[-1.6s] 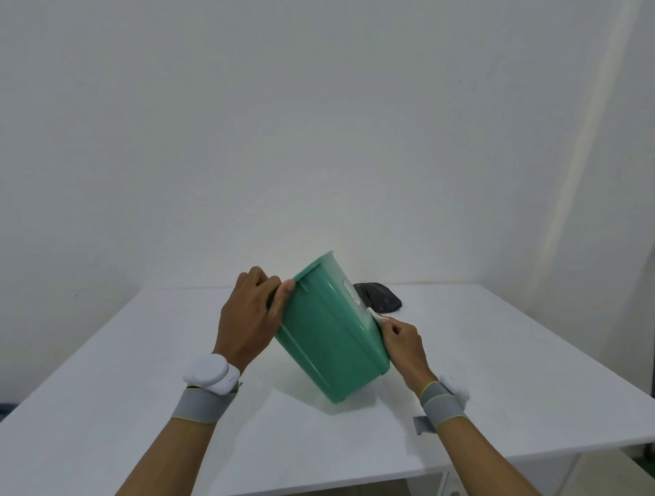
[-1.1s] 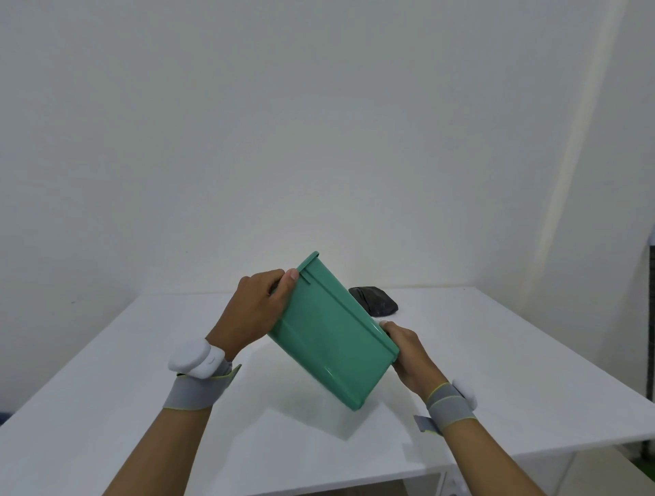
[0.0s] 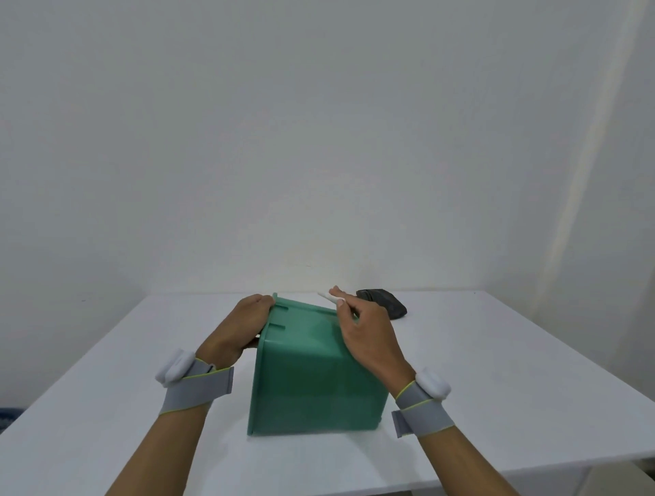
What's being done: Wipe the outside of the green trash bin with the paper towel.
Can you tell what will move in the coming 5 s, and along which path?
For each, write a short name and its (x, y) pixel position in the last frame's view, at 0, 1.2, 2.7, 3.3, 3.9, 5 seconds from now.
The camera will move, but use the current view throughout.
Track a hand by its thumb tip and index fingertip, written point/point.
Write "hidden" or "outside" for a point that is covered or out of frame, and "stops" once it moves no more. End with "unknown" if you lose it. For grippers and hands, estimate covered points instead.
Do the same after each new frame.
green plastic trash bin: (319, 366) (328, 348) (328, 351) (324, 351) (329, 351) (333, 351)
white paper towel: (330, 299) (371, 303) (362, 318) (320, 318) (308, 320) (294, 329)
left hand: (270, 300)/(275, 313) (280, 289)/(301, 313) (285, 292)/(286, 313) stops
right hand: (341, 303)/(331, 292) (380, 317)/(377, 299) (373, 338)/(367, 311) (328, 334)/(326, 307) (320, 340)/(313, 313) (301, 349)/(299, 318)

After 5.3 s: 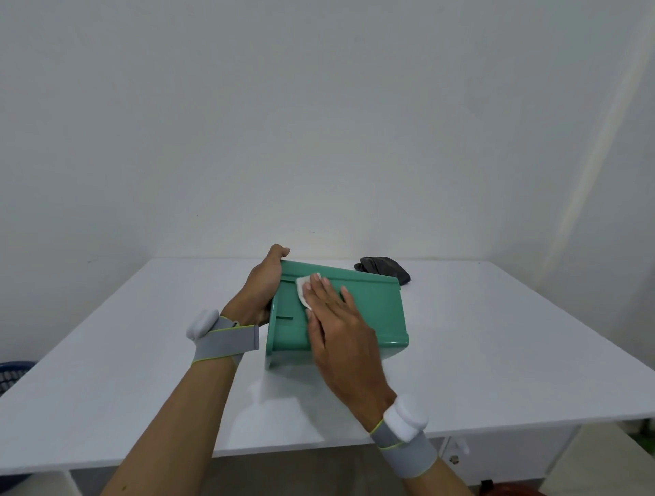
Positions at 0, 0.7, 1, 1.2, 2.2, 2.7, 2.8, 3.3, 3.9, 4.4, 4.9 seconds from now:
white paper towel: (304, 290) (367, 293) (321, 300) (283, 304) (377, 308) (328, 315) (301, 317) (320, 327) (384, 332) (293, 329) (349, 333)
right hand: (315, 309)/(311, 280) (378, 313)/(374, 284) (329, 322)/(328, 292) (290, 322)/(287, 290) (387, 330)/(387, 300) (329, 339)/(330, 307) (306, 342)/(307, 308) (337, 352)/(332, 319) (389, 357)/(392, 326) (298, 354)/(296, 319) (363, 355)/(357, 329)

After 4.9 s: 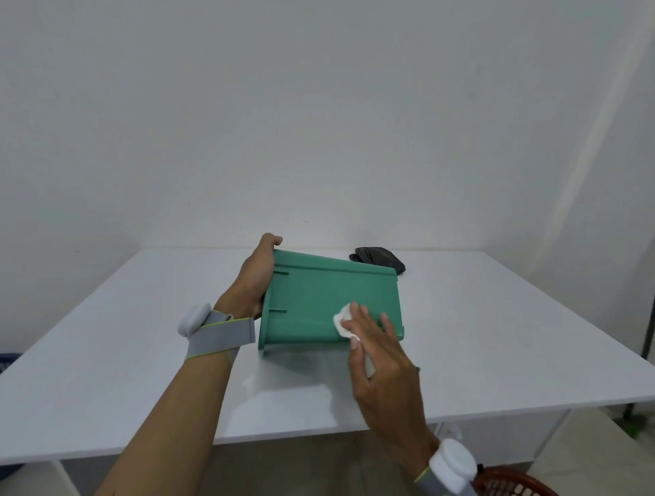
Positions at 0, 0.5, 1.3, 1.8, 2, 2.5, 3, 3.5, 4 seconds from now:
white paper towel: (344, 321) (349, 319) (291, 317) (399, 322) (400, 322) (353, 322) (277, 322) (287, 302) (286, 286)
left hand: (279, 241)/(283, 262) (278, 239)/(281, 258) (279, 240)/(285, 260) (278, 238)/(283, 258) (277, 239)/(283, 258) (277, 237)/(284, 256) (280, 238)/(284, 257) (281, 233)/(297, 258) (287, 240)/(313, 261)
right hand: (358, 343)/(352, 317) (356, 336)/(345, 317) (300, 326)/(290, 307) (408, 334)/(399, 316) (411, 333)/(401, 316) (358, 346)/(359, 314) (290, 342)/(285, 307) (300, 321)/(294, 288) (298, 301)/(291, 272)

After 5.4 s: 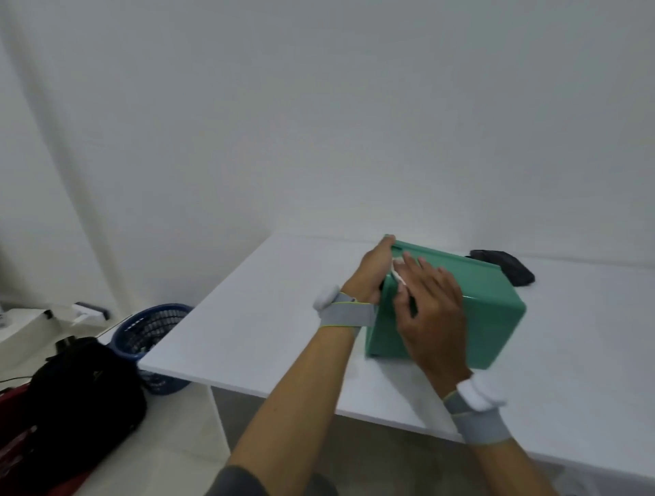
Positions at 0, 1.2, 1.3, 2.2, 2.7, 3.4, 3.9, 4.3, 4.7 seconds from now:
green plastic trash bin: (446, 305) (430, 303) (430, 303) (435, 304) stops
white paper towel: (397, 272) (435, 275) (451, 279) (490, 290) (406, 276) (418, 281) (483, 289) stops
left hand: (396, 238)/(410, 253) (396, 235)/(408, 251) (395, 236)/(407, 251) (395, 236)/(407, 252) (398, 236)/(410, 252) (397, 235)/(409, 252) (397, 236)/(406, 251) (387, 236)/(421, 266) (407, 248)/(432, 275)
right hand: (405, 284)/(402, 260) (451, 290)/(447, 268) (467, 294)/(462, 272) (496, 309)/(502, 279) (412, 294)/(416, 265) (431, 300)/(433, 270) (494, 309)/(496, 281) stops

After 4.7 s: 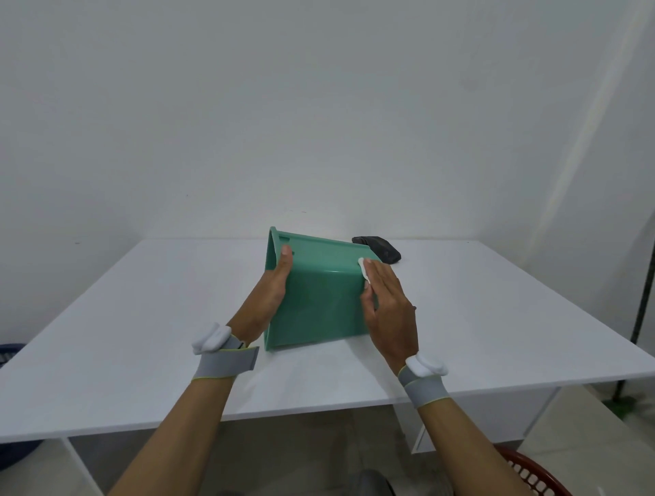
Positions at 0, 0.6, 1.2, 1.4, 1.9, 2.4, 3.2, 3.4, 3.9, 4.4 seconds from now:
green plastic trash bin: (323, 289) (329, 294) stops
white paper towel: (363, 268) (373, 252) (333, 248) (293, 247) (303, 254) (371, 256) (294, 257) (289, 262) (352, 265) (373, 264)
left hand: (289, 240)/(317, 263) (282, 218)/(311, 252) (284, 223)/(300, 251) (284, 224)/(303, 247) (285, 223)/(301, 249) (283, 223)/(297, 249) stops
right hand: (371, 286)/(370, 261) (381, 269)/(382, 242) (338, 261)/(340, 236) (300, 263)/(301, 233) (316, 271)/(314, 241) (378, 273)/(378, 248) (291, 281)/(290, 251) (297, 282)/(293, 252) (360, 284)/(361, 255) (375, 282)/(379, 256)

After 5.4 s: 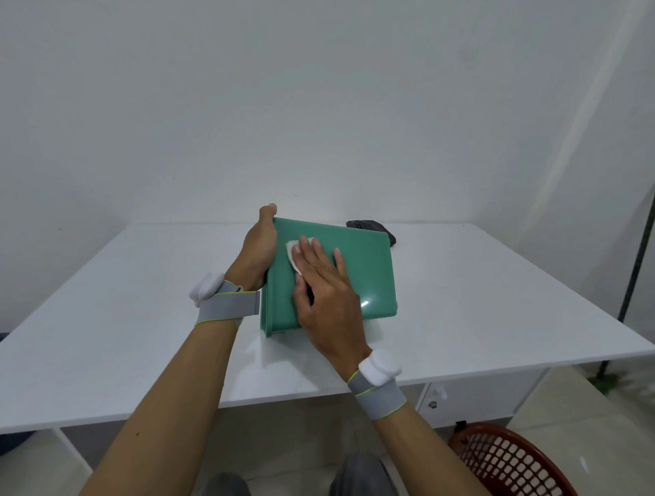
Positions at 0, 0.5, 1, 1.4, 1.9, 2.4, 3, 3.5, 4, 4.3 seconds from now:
white paper towel: (293, 255) (368, 256) (349, 260) (279, 265) (319, 271) (369, 270) (279, 285) (333, 294) (363, 293) (315, 300)
right hand: (304, 274)/(302, 243) (375, 275)/(378, 247) (350, 280)/(357, 249) (284, 288)/(284, 255) (332, 292)/(331, 261) (372, 291)/(377, 263) (284, 309)/(283, 274) (346, 315)/(346, 284) (367, 315)/(371, 285) (316, 326)/(318, 292)

